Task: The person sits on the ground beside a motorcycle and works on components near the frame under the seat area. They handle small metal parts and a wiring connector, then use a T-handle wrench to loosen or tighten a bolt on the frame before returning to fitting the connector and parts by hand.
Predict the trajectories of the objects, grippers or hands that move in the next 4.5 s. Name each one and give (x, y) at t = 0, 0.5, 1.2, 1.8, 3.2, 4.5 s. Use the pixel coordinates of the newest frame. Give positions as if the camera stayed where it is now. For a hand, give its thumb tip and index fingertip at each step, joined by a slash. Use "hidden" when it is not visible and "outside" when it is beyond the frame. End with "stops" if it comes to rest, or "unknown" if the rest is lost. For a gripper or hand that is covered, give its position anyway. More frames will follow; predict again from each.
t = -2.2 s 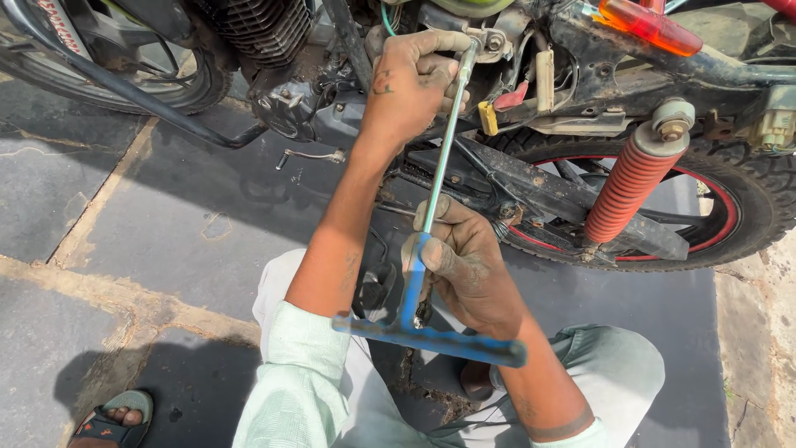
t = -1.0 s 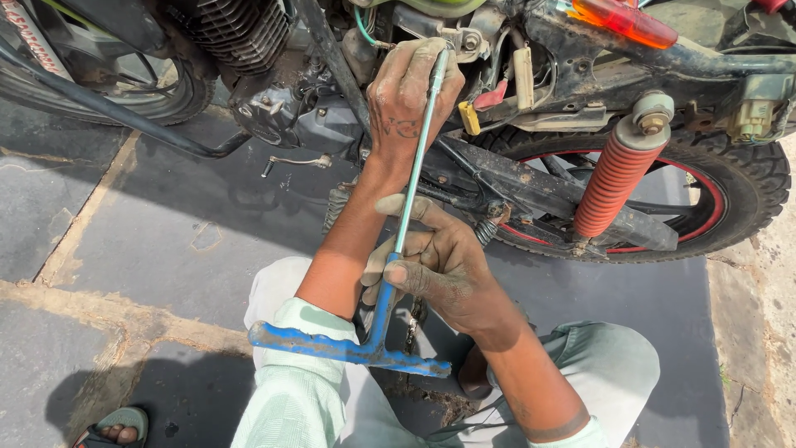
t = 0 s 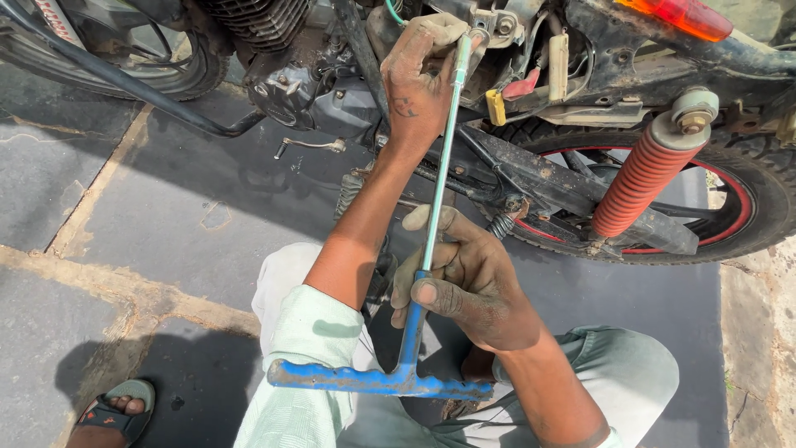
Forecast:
blue T-handle socket wrench: (430, 240) (536, 198) (501, 132) (495, 132) (461, 180) (451, 190)
rusty metal strap bracket: hidden (451, 72) (401, 114) (397, 126) (248, 55) (294, 52)
left hand: (470, 43)/(466, 36) (469, 67)/(454, 65) (412, 138)/(405, 125) (398, 131)/(391, 119) (256, 65)/(253, 64) (292, 69)/(270, 88)
right hand: (419, 290)/(404, 224) (468, 247)/(492, 204) (460, 127)/(448, 129) (421, 150)/(440, 128) (425, 186)/(423, 184) (424, 202)/(423, 198)

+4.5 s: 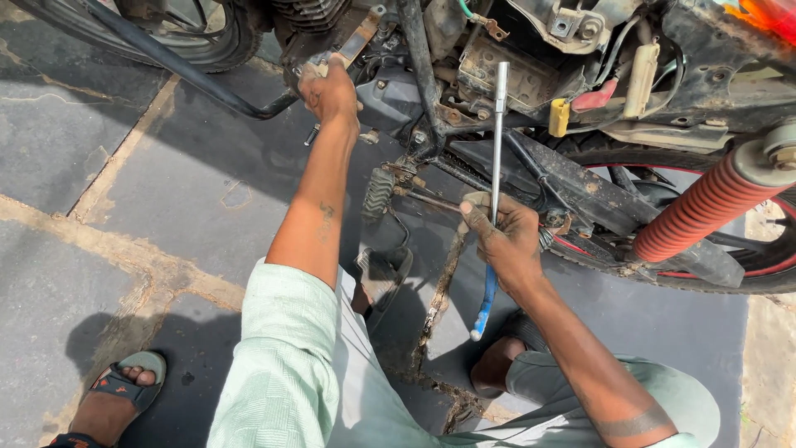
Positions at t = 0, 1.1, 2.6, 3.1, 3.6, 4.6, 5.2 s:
blue T-handle socket wrench: (495, 199) (512, 229) (500, 240) (451, 297) (444, 323) (475, 324) (475, 324)
rusty metal strap bracket: (356, 41) (383, 41) stops
yellow wiring connector: (558, 117) (558, 117) (558, 117) (554, 62) (561, 50) (587, 111) (604, 131)
left hand: (334, 54)/(309, 71) (372, 29)/(341, 14) (578, 140)/(556, 81) (557, 81)/(541, 47) (563, 74)/(562, 46) (580, 133)/(579, 112) (575, 102)/(570, 69)
right hand: (465, 209)/(463, 204) (485, 234)/(483, 222) (479, 244)/(479, 242) (437, 297)/(440, 296) (447, 335)/(454, 330) (579, 145)/(593, 132) (592, 142)/(608, 114)

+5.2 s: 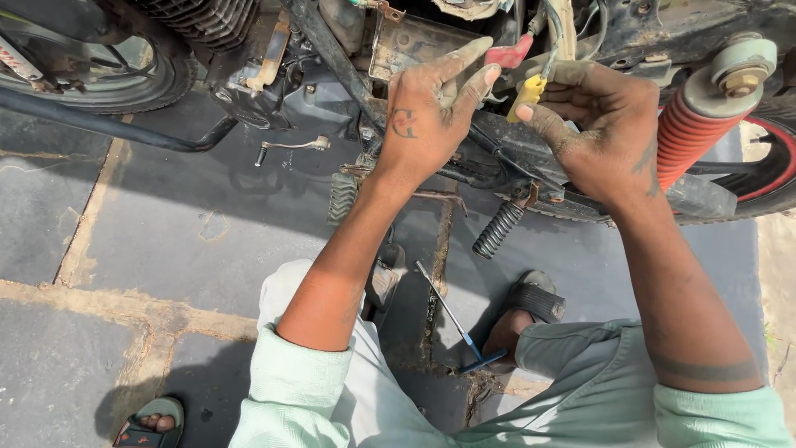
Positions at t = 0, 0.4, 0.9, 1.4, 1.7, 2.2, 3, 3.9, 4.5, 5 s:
yellow wiring connector: (527, 97) (524, 92) (523, 98) (514, 90) (518, 74) (506, 74) (496, 69) (503, 63) (504, 58) (499, 71)
left hand: (493, 71)/(481, 36) (501, 92)/(508, 57) (488, 112)/(482, 27) (440, 47)/(441, 31) (484, 102)/(469, 59) (475, 83)/(465, 69) (474, 83)/(465, 69) (485, 85)/(468, 53) (486, 77)/(475, 58) (485, 79)/(476, 58)
right hand: (522, 110)/(533, 75) (520, 104)/(537, 74) (523, 108)/(534, 74) (517, 103)/(536, 63) (521, 82)/(531, 47) (512, 85)/(518, 52) (496, 85)/(509, 38) (509, 85)/(512, 42) (506, 74)/(511, 35) (505, 82)/(511, 41)

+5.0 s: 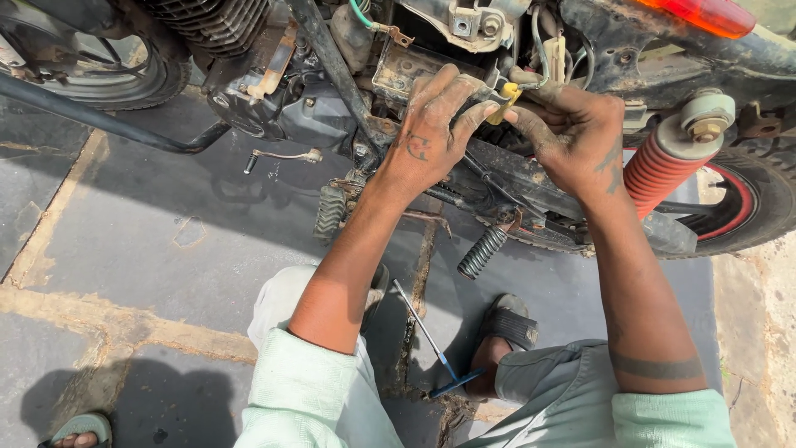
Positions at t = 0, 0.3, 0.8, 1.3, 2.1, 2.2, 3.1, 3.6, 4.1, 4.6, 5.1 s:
yellow wiring connector: (504, 102) (503, 105) (505, 110) (537, 111) (534, 117) (526, 115) (520, 105) (510, 109) (520, 120) (510, 120) (519, 101)
red battery terminal cover: hidden hidden hidden (514, 88) hidden hidden (534, 101) (525, 100) (513, 98) (514, 98) (542, 110)
left hand: (490, 109)/(482, 88) (486, 107)/(476, 91) (487, 109)/(478, 92) (483, 105)/(471, 81) (494, 99)/(479, 77) (497, 97)/(481, 78) (498, 102)/(486, 90) (504, 123)/(491, 119) (522, 139)/(506, 116) (515, 137)/(502, 114) (510, 127)/(503, 101)
right hand: (509, 112)/(516, 76) (511, 110)/(520, 76) (511, 122)/(531, 92) (587, 121)/(557, 63) (515, 105)/(530, 99) (516, 102)/(534, 105) (509, 120)/(523, 96) (515, 129)/(529, 81) (542, 125)/(536, 102) (535, 109)/(542, 87) (520, 126)/(540, 105)

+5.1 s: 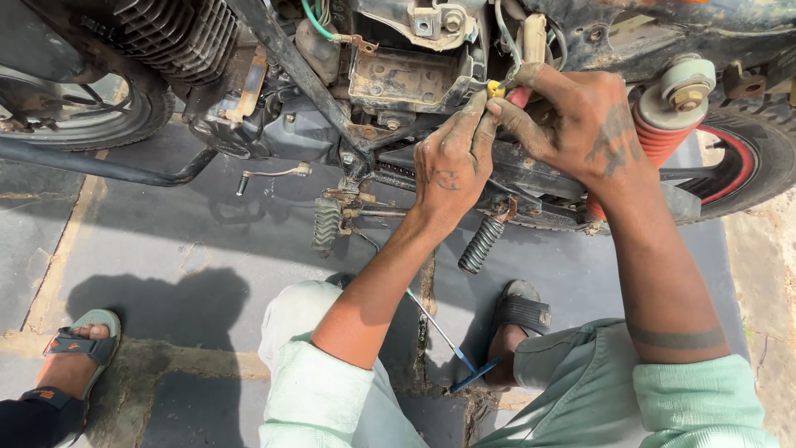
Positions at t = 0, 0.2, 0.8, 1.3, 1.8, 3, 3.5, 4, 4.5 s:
red battery terminal cover: (519, 96) (532, 68) (535, 80) (515, 94) (521, 92) (496, 96) (502, 95) stops
left hand: (489, 116)/(480, 90) (497, 110)/(485, 90) (496, 113)/(488, 94) (483, 112)/(481, 95) (469, 104)/(461, 84) (464, 108)/(460, 86) (481, 120)/(460, 84) (486, 106)/(451, 84) (486, 106)/(458, 77)
right hand: (497, 115)/(516, 90) (514, 100)/(519, 81) (509, 119)/(522, 87) (501, 106)/(513, 74) (505, 103)/(516, 71) (489, 100)/(498, 74) (493, 102)/(500, 68) (507, 88)/(496, 82) (504, 90)/(506, 84)

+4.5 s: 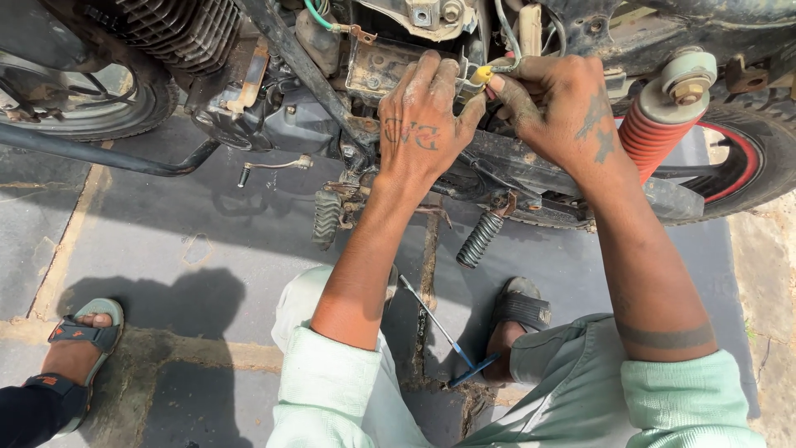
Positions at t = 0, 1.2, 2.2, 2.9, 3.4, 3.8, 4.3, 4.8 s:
red battery terminal cover: (493, 90) (500, 75) (498, 84) (493, 79) (491, 80) (492, 79) (493, 77) (509, 75)
left hand: (477, 99)/(449, 71) (479, 95)/(448, 73) (450, 115)/(433, 102) (446, 106)/(437, 80) (445, 108)/(436, 83) (444, 105)/(436, 85) (468, 96)/(437, 70) (481, 88)/(452, 75)
right hand: (492, 82)/(494, 77) (486, 106)/(500, 85) (476, 104)/(473, 113) (472, 100)/(471, 104) (475, 99)/(481, 103) (470, 93)/(481, 106) (491, 92)/(506, 57) (498, 89)/(519, 98)

